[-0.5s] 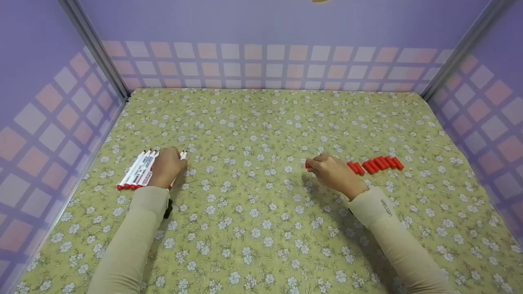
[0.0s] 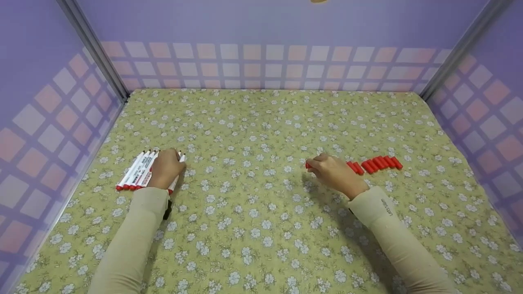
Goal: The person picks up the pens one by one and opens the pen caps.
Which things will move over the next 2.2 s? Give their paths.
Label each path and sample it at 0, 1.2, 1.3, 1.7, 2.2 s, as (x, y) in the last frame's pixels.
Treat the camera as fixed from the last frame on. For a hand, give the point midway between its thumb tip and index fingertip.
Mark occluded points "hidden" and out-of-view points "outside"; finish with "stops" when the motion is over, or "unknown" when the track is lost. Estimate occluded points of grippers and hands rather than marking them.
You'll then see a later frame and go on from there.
red pen cap: (309, 165) (322, 161) (325, 162) (335, 163) (347, 165)
left hand: (176, 161) (198, 150) (204, 150) (228, 154) (246, 162)
right hand: (304, 166) (316, 162) (319, 161) (329, 166) (341, 166)

